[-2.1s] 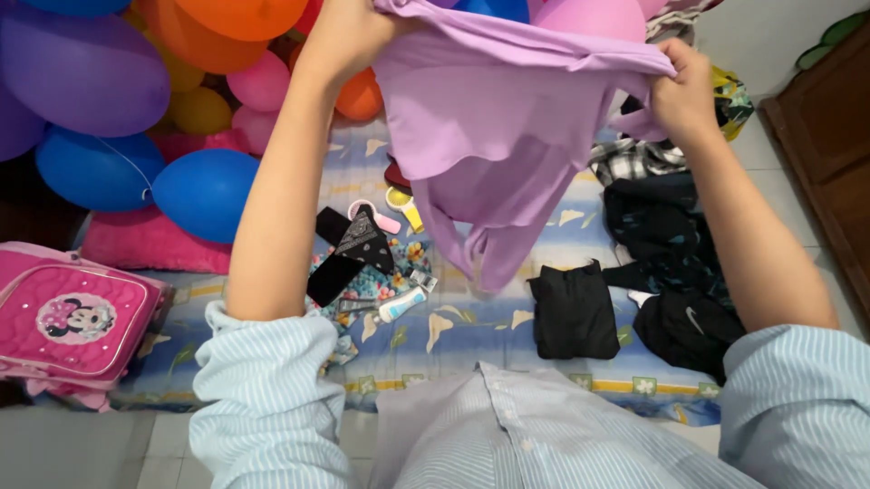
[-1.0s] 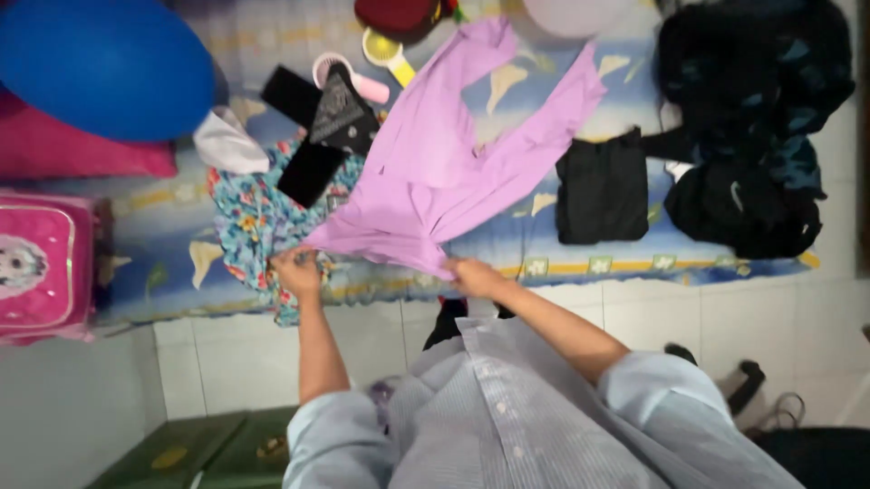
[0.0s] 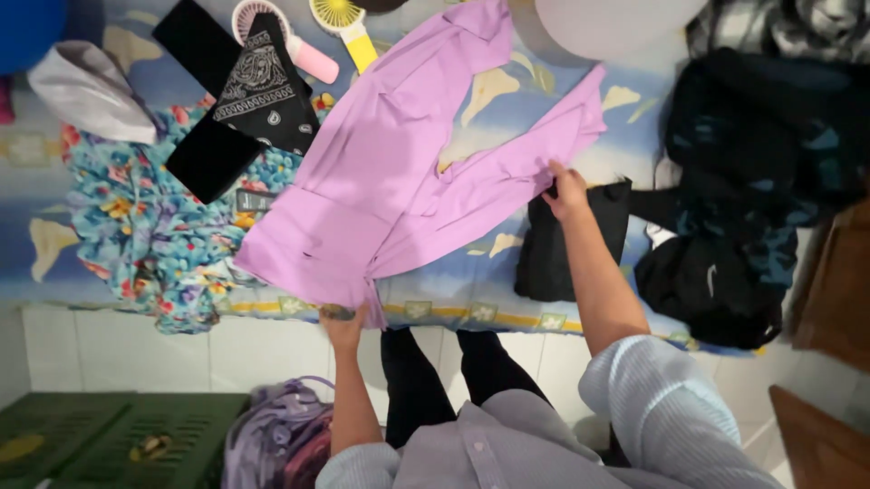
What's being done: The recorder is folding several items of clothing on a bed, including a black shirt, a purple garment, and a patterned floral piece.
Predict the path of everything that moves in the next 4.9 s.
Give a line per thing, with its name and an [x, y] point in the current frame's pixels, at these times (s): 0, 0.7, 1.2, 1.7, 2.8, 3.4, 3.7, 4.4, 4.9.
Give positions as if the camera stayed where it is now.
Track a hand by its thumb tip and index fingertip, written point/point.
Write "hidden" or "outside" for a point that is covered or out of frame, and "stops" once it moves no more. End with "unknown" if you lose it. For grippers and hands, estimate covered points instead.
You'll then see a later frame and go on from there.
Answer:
lilac leggings: [401, 183] [372, 139] [385, 121] [401, 101] [444, 31] [438, 150] [455, 155] [529, 252] [659, 247]
left hand: [366, 296]/[325, 294] [326, 313]/[317, 301] [295, 226]/[284, 214] [326, 224]/[320, 236] [384, 160]/[380, 155] [404, 219]/[408, 216] [448, 206]/[444, 202] [469, 227]/[464, 211] [602, 233]/[610, 226]
right hand: [556, 159]/[560, 158] [476, 10]/[466, 17] [451, 165]/[468, 132] [374, 243]/[344, 194] [418, 133]/[414, 85] [467, 177]/[452, 174] [477, 169]/[498, 157] [545, 279]/[530, 249] [663, 294]/[658, 256]

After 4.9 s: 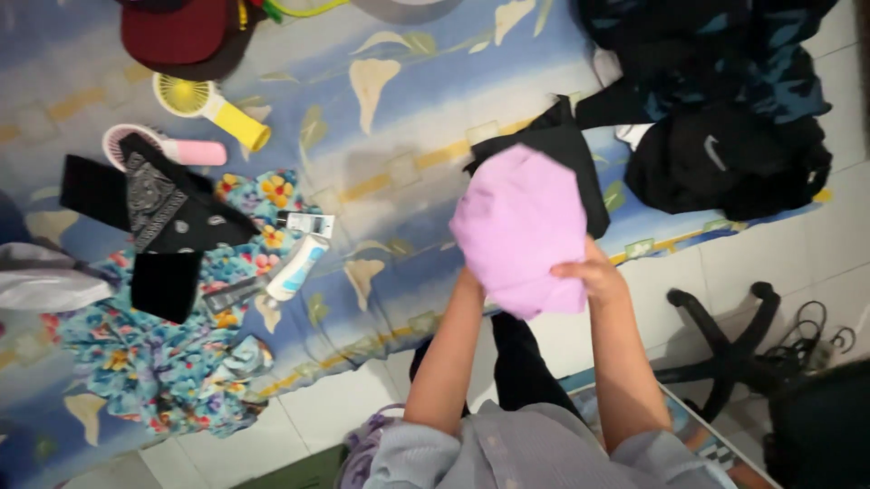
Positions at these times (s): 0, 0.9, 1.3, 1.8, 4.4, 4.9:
lilac leggings: [523, 231] [595, 105] [587, 166] [473, 365] stops
blue floral pants: [211, 285] [211, 285] [211, 285] [211, 285] hidden [252, 135]
left hand: [491, 221]/[503, 205] [535, 185]/[487, 182] [518, 213]/[477, 204] [361, 409]/[349, 414] unknown
right hand: [554, 271]/[542, 229] [537, 175]/[550, 139] [547, 184]/[550, 144] [489, 289]/[484, 262] unknown

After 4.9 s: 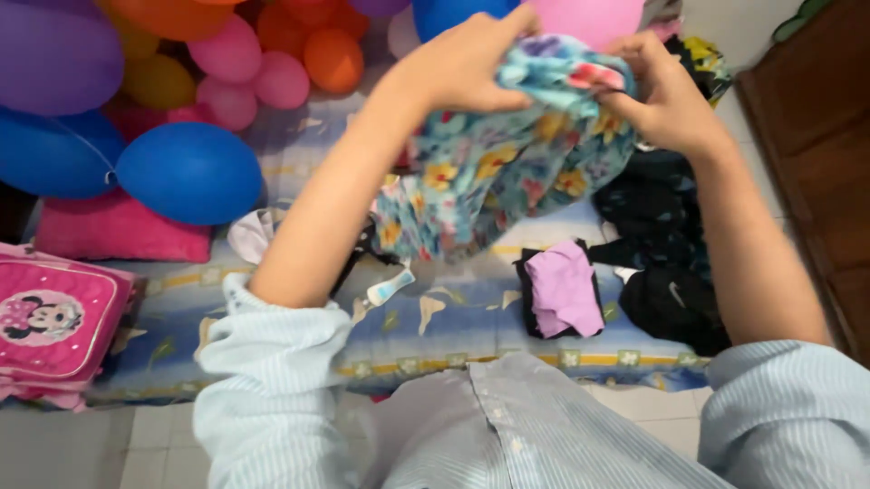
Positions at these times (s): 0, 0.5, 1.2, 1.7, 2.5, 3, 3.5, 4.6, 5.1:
blue floral pants: [510, 156] [531, 199] [498, 163] [516, 191] [564, 208] [555, 228] [563, 176] [580, 170] [547, 164]
left hand: [530, 97]/[539, 31] [613, 82]/[632, 57] [458, 79]/[453, 71] [492, 164]/[481, 151] [512, 159]/[512, 160] [666, 92]/[612, 68] [577, 106]/[574, 66] [529, 170]/[511, 168] [491, 133]/[493, 123]
right hand: [600, 99]/[606, 60] [606, 112]/[616, 88] [574, 131]/[601, 121] [609, 139]/[595, 125] [685, 142]/[700, 127] [629, 112]/[640, 67] [663, 80]/[653, 66] [668, 30]/[670, 16] [639, 51]/[647, 30]

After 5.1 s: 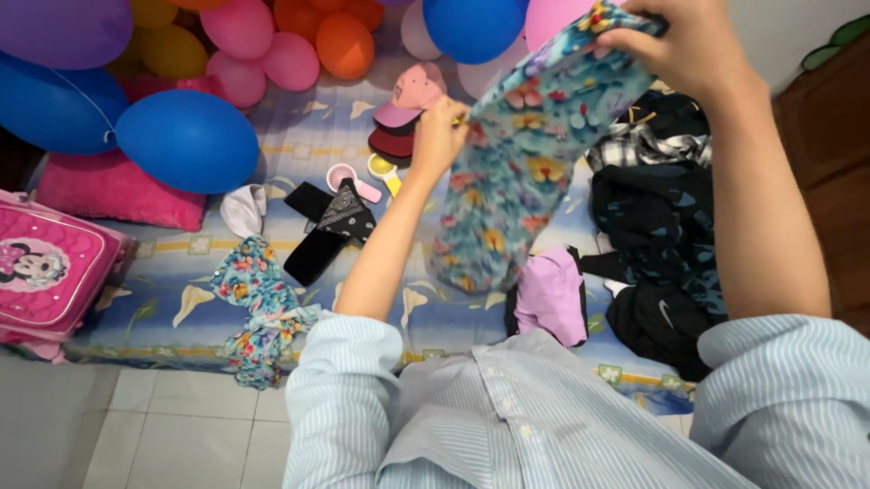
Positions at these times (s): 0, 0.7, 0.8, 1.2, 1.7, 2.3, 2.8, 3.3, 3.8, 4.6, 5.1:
blue floral pants: [523, 163] [462, 261] [461, 267] [459, 272] [442, 241] [443, 268] [453, 276] [460, 273] [425, 255] stops
blue floral top: [262, 310] [262, 310] [262, 310] [262, 310] [262, 310] [262, 310] [262, 310] [262, 310] [262, 310] [262, 310] [248, 321]
left hand: [465, 124]/[467, 114] [459, 341]/[460, 339] [464, 363]/[466, 359] [475, 386]/[474, 377] [435, 302]/[421, 296] [441, 311]/[440, 333] [452, 337]/[445, 350] [442, 330]/[446, 335] [416, 299]/[418, 304] [282, 366]/[285, 370] [258, 374]/[271, 373]
right hand: [604, 50]/[615, 30] [548, 362]/[534, 350] [547, 372]/[533, 361] [546, 361]/[531, 348] [469, 221]/[463, 192] [495, 316]/[509, 310] [514, 319]/[516, 324] [523, 289]/[523, 291] [488, 267]/[495, 263] [350, 354]/[345, 348] [294, 351]/[299, 345]

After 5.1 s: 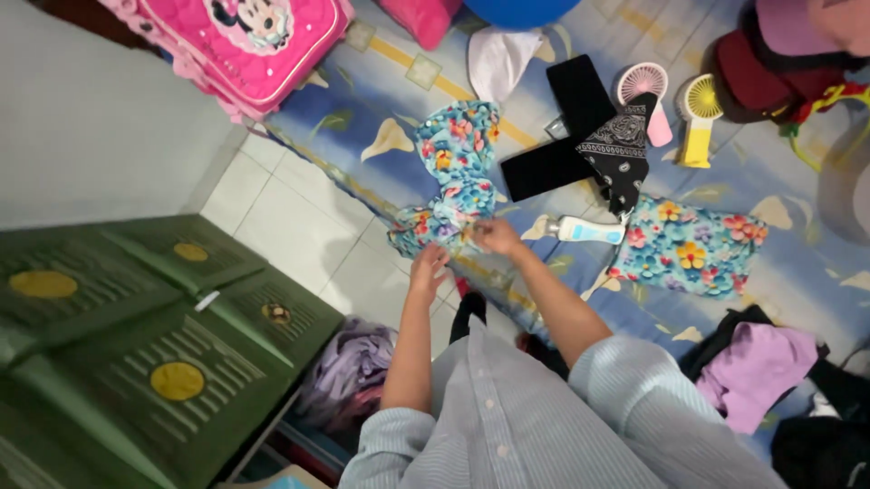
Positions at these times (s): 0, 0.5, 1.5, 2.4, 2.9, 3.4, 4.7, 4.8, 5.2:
blue floral top: [451, 183] [481, 184] outside outside outside outside outside outside outside
left hand: [431, 243]/[437, 241] [446, 139]/[476, 133] outside outside outside outside outside outside outside
right hand: [469, 234]/[472, 225] [517, 269]/[510, 269] outside outside outside outside outside outside outside

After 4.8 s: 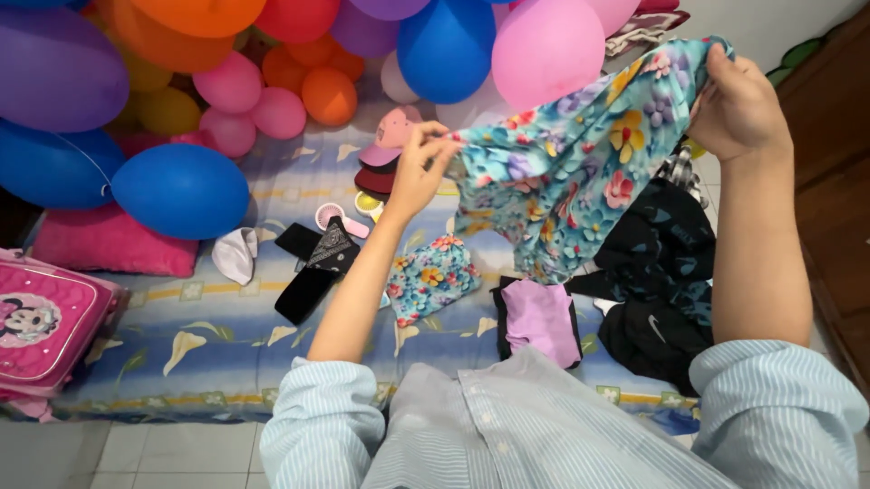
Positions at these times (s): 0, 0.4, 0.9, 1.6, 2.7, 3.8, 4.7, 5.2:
blue floral top: [574, 163] [547, 183] [589, 177] [563, 150] [461, 231] [525, 204] [513, 212] [526, 224]
left hand: [456, 154]/[458, 146] [413, 133]/[423, 132] [483, 190]/[484, 169] [494, 171]/[492, 160] [471, 158]/[473, 157] [508, 226]/[496, 208] [485, 198]/[491, 201] [492, 227]/[493, 189]
right hand: [723, 59]/[695, 90] [667, 80]/[655, 131] [641, 61]/[608, 93] [643, 71]/[612, 82] [480, 232]/[487, 232] [559, 201]/[560, 182] [550, 202]/[531, 179] [559, 191]/[537, 184]

